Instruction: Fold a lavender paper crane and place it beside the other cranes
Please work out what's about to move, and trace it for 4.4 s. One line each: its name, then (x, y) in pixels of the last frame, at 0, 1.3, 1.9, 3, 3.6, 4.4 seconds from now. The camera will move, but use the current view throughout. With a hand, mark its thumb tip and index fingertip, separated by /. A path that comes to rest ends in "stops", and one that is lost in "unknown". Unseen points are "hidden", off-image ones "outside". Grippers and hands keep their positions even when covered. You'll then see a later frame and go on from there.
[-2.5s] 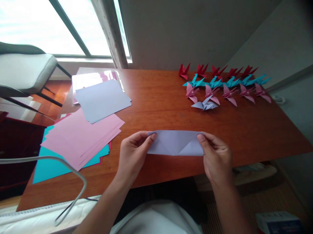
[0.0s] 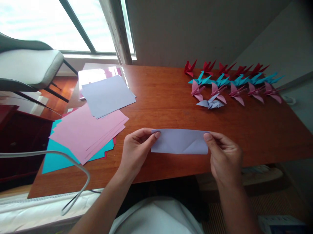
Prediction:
creased lavender paper sheet: (180, 141) (180, 142) (180, 142) (173, 134) (171, 134) (171, 136)
left hand: (161, 134)/(158, 137) (160, 134)/(158, 136) (160, 134)/(157, 137) (154, 127)/(156, 129) (152, 128)/(154, 126) (167, 133)/(169, 133)
right hand: (203, 135)/(204, 134) (205, 135)/(204, 136) (205, 136)/(204, 138) (189, 126)/(189, 129) (186, 126)/(187, 126) (174, 128)/(174, 130)

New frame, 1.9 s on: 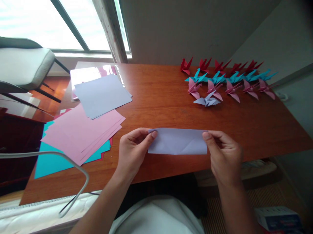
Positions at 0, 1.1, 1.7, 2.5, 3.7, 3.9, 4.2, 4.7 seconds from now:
creased lavender paper sheet: (178, 141) (170, 133) (169, 132) (169, 135) (171, 132) (172, 131) (172, 130) (166, 133)
left hand: (157, 133)/(154, 136) (151, 127)/(153, 128) (149, 127)/(151, 125) (165, 132)/(167, 132) (166, 138)/(170, 130) (169, 137)/(171, 131) (168, 138)/(170, 131) (143, 146)/(154, 132)
right hand: (202, 134)/(202, 136) (186, 124)/(187, 127) (183, 124)/(185, 125) (172, 127)/(172, 128) (208, 138)/(205, 128) (191, 138)/(183, 130) (179, 136)/(173, 130) (180, 137)/(173, 130)

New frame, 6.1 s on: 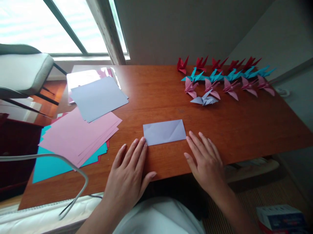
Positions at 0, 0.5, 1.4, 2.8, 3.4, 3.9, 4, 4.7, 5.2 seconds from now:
creased lavender paper sheet: (165, 132) (164, 131) (167, 140) (167, 139) (164, 144) (174, 139) (175, 141) (159, 130) (171, 146)
left hand: (155, 172)/(148, 144) (153, 171)/(148, 145) (152, 169)/(149, 144) (152, 137)/(148, 143) (151, 137)/(154, 140) (144, 132)/(146, 123) (146, 136)/(155, 132) (151, 142)/(157, 133) (156, 150)/(164, 140)
right hand: (186, 153)/(186, 136) (160, 158)/(156, 142) (174, 136)/(170, 126) (185, 135)/(185, 138) (184, 135)/(180, 134) (189, 132)/(185, 137) (185, 135)/(181, 141) (179, 140)/(172, 140) (190, 138)/(184, 139)

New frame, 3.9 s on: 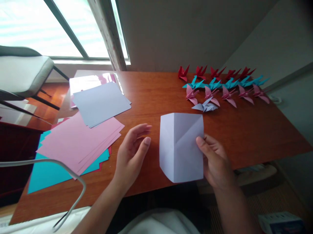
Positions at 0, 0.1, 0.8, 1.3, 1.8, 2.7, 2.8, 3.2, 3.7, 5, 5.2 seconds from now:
creased lavender paper sheet: (179, 146) (180, 148) (164, 136) (176, 153) (179, 154) (165, 142) (164, 141) (167, 148) (169, 149) stops
left hand: (150, 139)/(151, 129) (152, 143)/(160, 138) (156, 148)/(161, 139) (161, 157)/(168, 147) (164, 157)/(170, 157) (154, 142)/(143, 123) (153, 142)/(146, 125) (154, 141)/(152, 134) (154, 141)/(151, 146) stops
right hand: (194, 139)/(189, 144) (190, 142)/(186, 148) (184, 147)/(177, 147) (195, 145)/(189, 146) (205, 160)/(195, 154) (184, 150)/(187, 136) (183, 148)/(190, 126) (184, 138)/(184, 140) (186, 139)/(186, 136) (192, 138)/(192, 137) (192, 138)/(191, 137)

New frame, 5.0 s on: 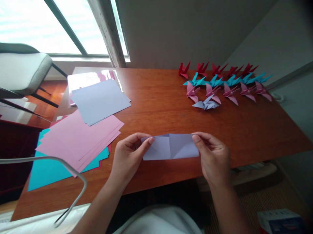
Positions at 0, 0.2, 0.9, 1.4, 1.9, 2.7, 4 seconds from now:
creased lavender paper sheet: (170, 147) (170, 147) (175, 146) (176, 147) (175, 146) (175, 149) (167, 137)
left hand: (155, 139)/(152, 142) (155, 139)/(153, 142) (156, 142)/(153, 141) (155, 142)/(153, 142) (155, 141)/(152, 141) (154, 141)/(151, 141) (148, 132)/(154, 129)
right hand: (193, 136)/(193, 135) (193, 136)/(192, 135) (198, 136)/(198, 134) (198, 136)/(199, 134) (198, 136)/(198, 134) (199, 139)/(198, 138) (182, 127)/(180, 125)

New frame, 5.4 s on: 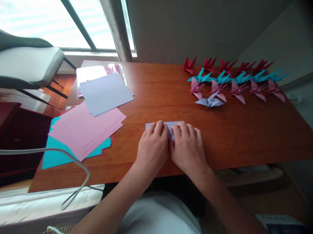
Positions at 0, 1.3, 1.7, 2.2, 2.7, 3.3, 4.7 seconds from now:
creased lavender paper sheet: (169, 130) (171, 131) (167, 132) (166, 133) (163, 134) (163, 144) (170, 164)
left hand: (167, 137)/(168, 131) (166, 136)/(167, 128) (149, 142)/(159, 129) (139, 152)/(145, 139) (138, 145)/(142, 135) (143, 142)/(144, 132) (160, 146)/(155, 155)
right hand: (172, 137)/(171, 129) (183, 156)/(178, 140) (182, 156)/(178, 140) (173, 150)/(172, 137) (166, 146)/(162, 136) (160, 168)/(162, 147) (178, 154)/(173, 163)

